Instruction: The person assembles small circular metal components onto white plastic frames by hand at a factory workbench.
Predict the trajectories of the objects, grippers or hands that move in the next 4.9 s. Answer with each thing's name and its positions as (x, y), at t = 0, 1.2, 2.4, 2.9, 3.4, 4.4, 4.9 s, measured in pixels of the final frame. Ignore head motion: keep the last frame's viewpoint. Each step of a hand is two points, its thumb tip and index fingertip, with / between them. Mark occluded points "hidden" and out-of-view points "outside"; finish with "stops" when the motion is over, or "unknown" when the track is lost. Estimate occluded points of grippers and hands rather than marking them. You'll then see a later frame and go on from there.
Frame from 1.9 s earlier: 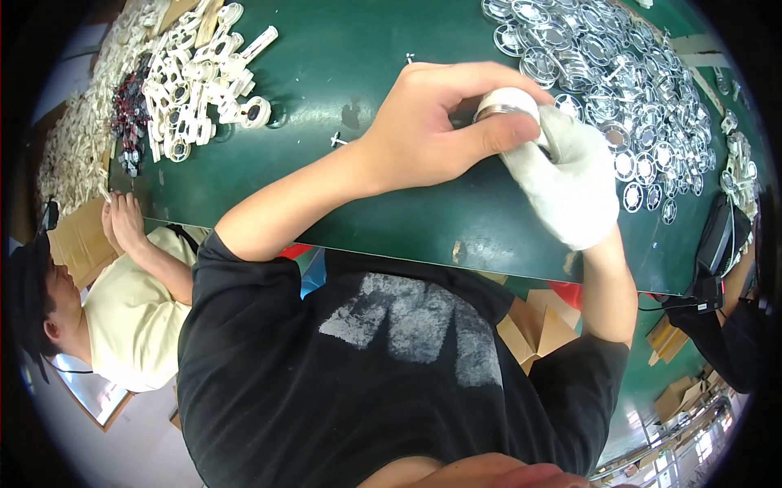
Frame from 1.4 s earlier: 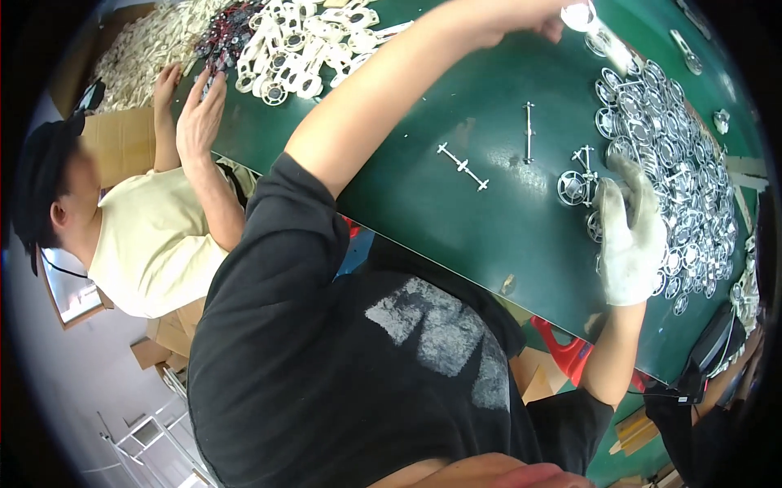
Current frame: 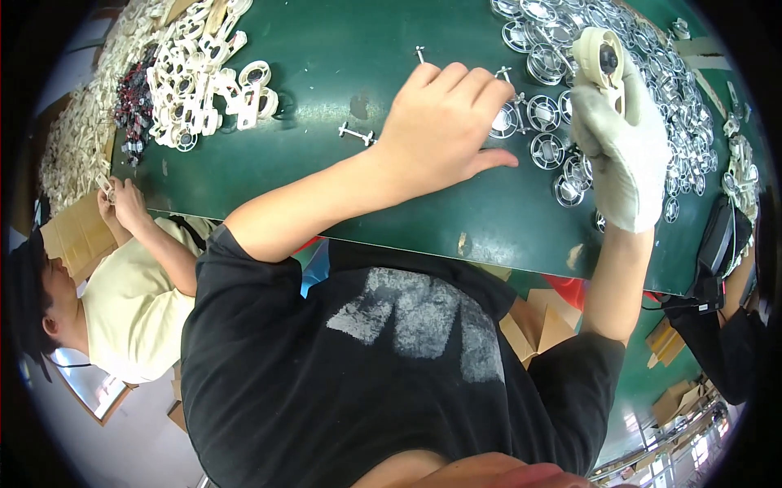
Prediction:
white plastic fan frame: (604, 71) (537, 129) hidden hidden hidden hidden hidden
round chrome grille: (501, 118) (520, 115) hidden hidden hidden hidden hidden
white plastic fan frame: (252, 93) (252, 93) hidden (263, 87) (496, 123) (552, 107) (526, 117)
round chrome grille: hidden hidden hidden hidden hidden (520, 81) (500, 107)
left hand: (504, 151)/(506, 99) (500, 135)/(538, 94) outside (262, 53)/(269, 41) (507, 56)/(506, 46) (500, 101)/(538, 60) (487, 132)/(521, 83)
right hand: (585, 76)/(578, 41) (513, 125)/(507, 130) (521, 110)/(528, 73) (507, 122)/(511, 87) (488, 126)/(527, 66) (517, 101)/(532, 57) (500, 123)/(517, 90)

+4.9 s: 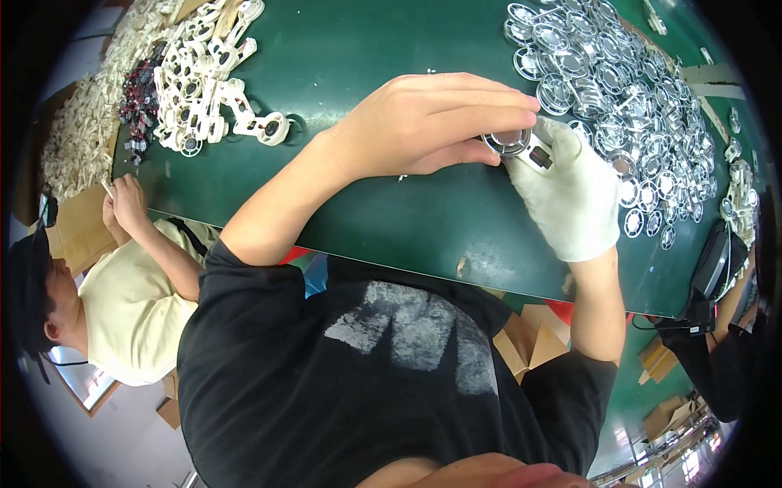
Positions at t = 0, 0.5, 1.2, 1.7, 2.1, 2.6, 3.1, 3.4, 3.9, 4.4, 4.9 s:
white plastic fan frame: (533, 151) (528, 170) outside hidden hidden hidden hidden hidden hidden hidden hidden
round chrome grille: (507, 137) (514, 164) outside hidden hidden hidden hidden hidden hidden hidden hidden
white plastic fan frame: hidden hidden hidden (246, 47) (565, 102) (611, 94) (565, 139) (561, 146) (553, 168) (544, 126) hidden
round chrome grille: hidden hidden hidden hidden hidden (537, 179) (551, 110) (541, 120) (545, 162) (534, 128) hidden
left hand: (493, 161)/(531, 117) (504, 200)/(559, 116) outside outside (531, 110)/(567, 52) (522, 203)/(556, 188) (547, 149)/(552, 110) (533, 151)/(544, 120) (538, 187)/(580, 147) (554, 135)/(566, 118) outside
right hand: (505, 151)/(525, 118) (488, 176)/(497, 170) (529, 148)/(532, 108) (516, 155)/(512, 128) (546, 123)/(585, 69) (589, 98)/(595, 80) (543, 133)/(557, 113) (535, 143)/(554, 123) (529, 163)/(517, 169) (521, 155)/(524, 125) (541, 144)/(545, 119)

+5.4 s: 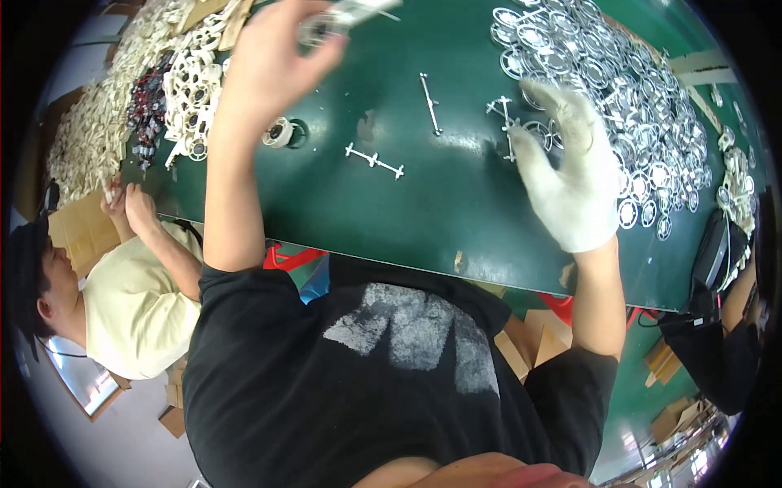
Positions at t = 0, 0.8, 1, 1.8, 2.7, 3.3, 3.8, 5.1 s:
white plastic fan frame: (345, 17) (597, 96) (566, 127) (555, 140) (513, 51) hidden hidden hidden
round chrome grille: hidden (529, 105) (531, 107) (537, 116) (489, 22) hidden hidden hidden
white plastic fan frame: hidden (247, 59) (247, 59) (247, 59) (247, 59) (242, 58) (588, 90) (596, 102)
left hand: (338, 37)/outside (535, 133)/(551, 100) (544, 133)/(554, 113) (519, 142)/(548, 97) (496, 11)/(493, 14) (244, 68)/(235, 50) (561, 119)/(571, 62) (516, 214)/(536, 205)
right hand: (518, 137)/(527, 84) (578, 99)/(590, 85) (543, 122)/(552, 109) (531, 135)/(543, 116) (529, 133)/(533, 96) (523, 131)/(529, 97) (568, 107)/(579, 79) (566, 115)/(563, 100)

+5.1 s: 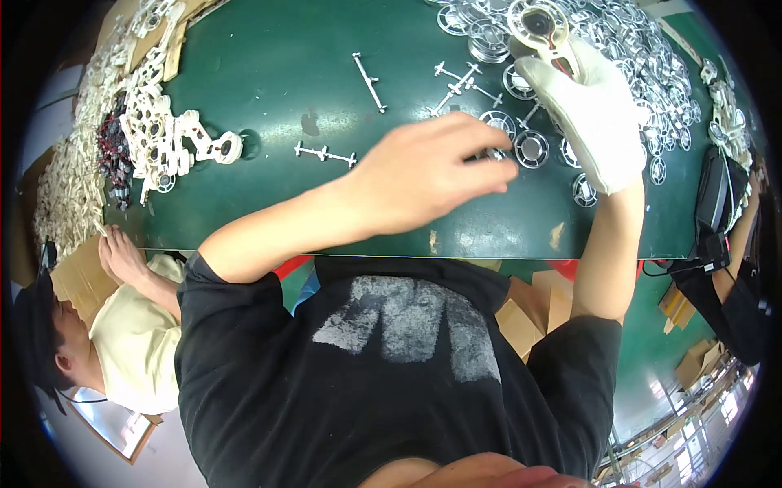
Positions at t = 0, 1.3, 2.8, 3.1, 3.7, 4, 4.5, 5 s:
white plastic fan frame: (547, 39) (485, 122) hidden hidden hidden hidden hidden hidden
round chrome grille: (489, 156) (458, 102) hidden hidden hidden hidden hidden hidden
white plastic fan frame: (220, 149) (220, 149) (218, 143) (327, 85) (613, 35) (522, 62) (494, 128) (466, 115)
round chrome grille: hidden hidden hidden hidden (503, 123) (454, 89) (469, 108) (461, 123)
left hand: (487, 180)/(506, 166) (458, 144)/(448, 73) (231, 153)/(226, 113) (375, 22)/(317, 28) (493, 159)/(524, 119) (465, 129)/(464, 82) (461, 148)/(476, 79) (473, 147)/(488, 84)
right hand: (521, 62)/(517, 48) (475, 158)/(476, 157) (472, 105)/(467, 65) (466, 101)/(491, 21) (602, 61)/(583, 12) (506, 97)/(498, 87) (465, 161)/(482, 157) (443, 146)/(442, 115)

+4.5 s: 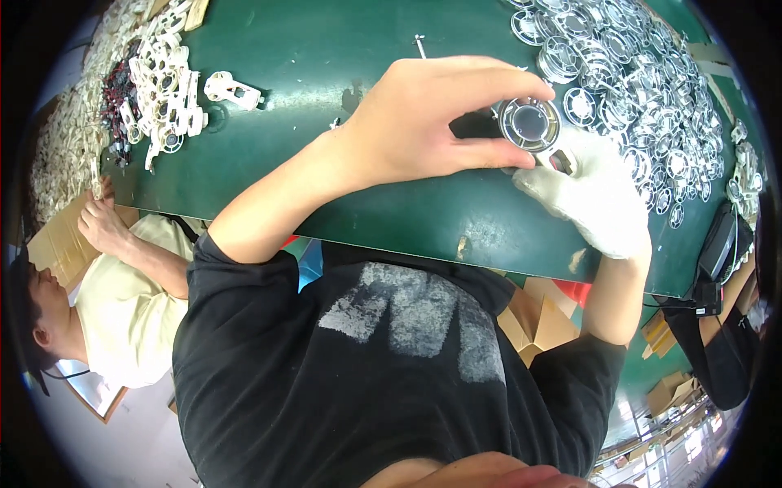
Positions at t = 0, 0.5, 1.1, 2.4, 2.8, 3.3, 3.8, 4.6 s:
white plastic fan frame: (552, 151) (533, 134) (524, 126) hidden hidden hidden hidden hidden
round chrome grille: (529, 123) (521, 138) (506, 129) hidden hidden hidden hidden hidden
white plastic fan frame: (232, 90) (232, 90) (232, 90) (417, 65) (711, 110) (678, 105) (552, 144) (523, 143)
round chrome grille: hidden hidden hidden hidden (574, 175) (566, 202) (526, 118) (512, 153)
left hand: (512, 161)/(548, 100) (530, 167)/(558, 108) (522, 146)/(546, 113) (368, 99)/(361, 70) (567, 147)/(582, 116) (556, 222)/(589, 190) (501, 138)/(529, 135) (520, 193)/(547, 112)
right hand: (514, 175)/(526, 172) (497, 157)/(498, 123) (495, 147)/(509, 120) (530, 133)/(515, 98) (688, 88)/(684, 73) (654, 80)/(656, 62) (529, 140)/(539, 116) (488, 177)/(485, 150)

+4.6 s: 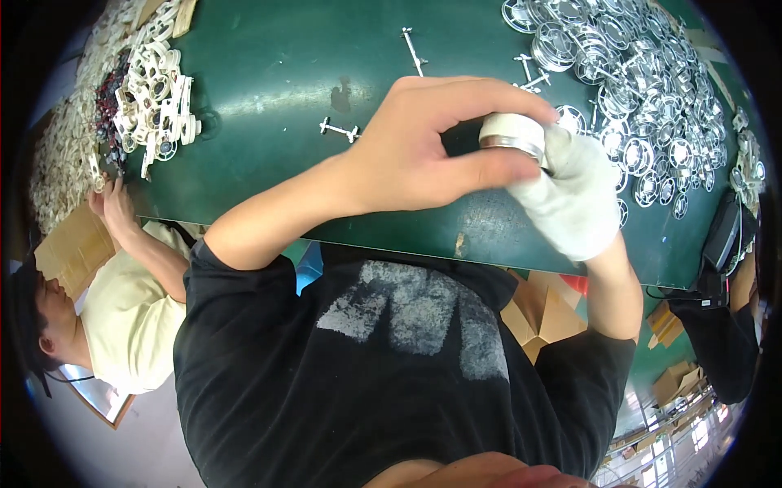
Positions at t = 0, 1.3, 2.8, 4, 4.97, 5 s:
white plastic fan frame: hidden (251, 66) (564, 122) hidden hidden hidden
white plastic fan frame: hidden hidden outside hidden (686, 75) (685, 74)
left hand: (519, 187)/(545, 101) (255, 76)/(229, 48) (521, 117)/(558, 70) outside (547, 161)/(569, 129) (545, 160)/(564, 131)
right hand: (484, 171)/(482, 142) (503, 133)/(500, 108) (532, 110)/(543, 75) (552, 95)/(555, 52) (656, 63)/(646, 59) (648, 62)/(641, 61)

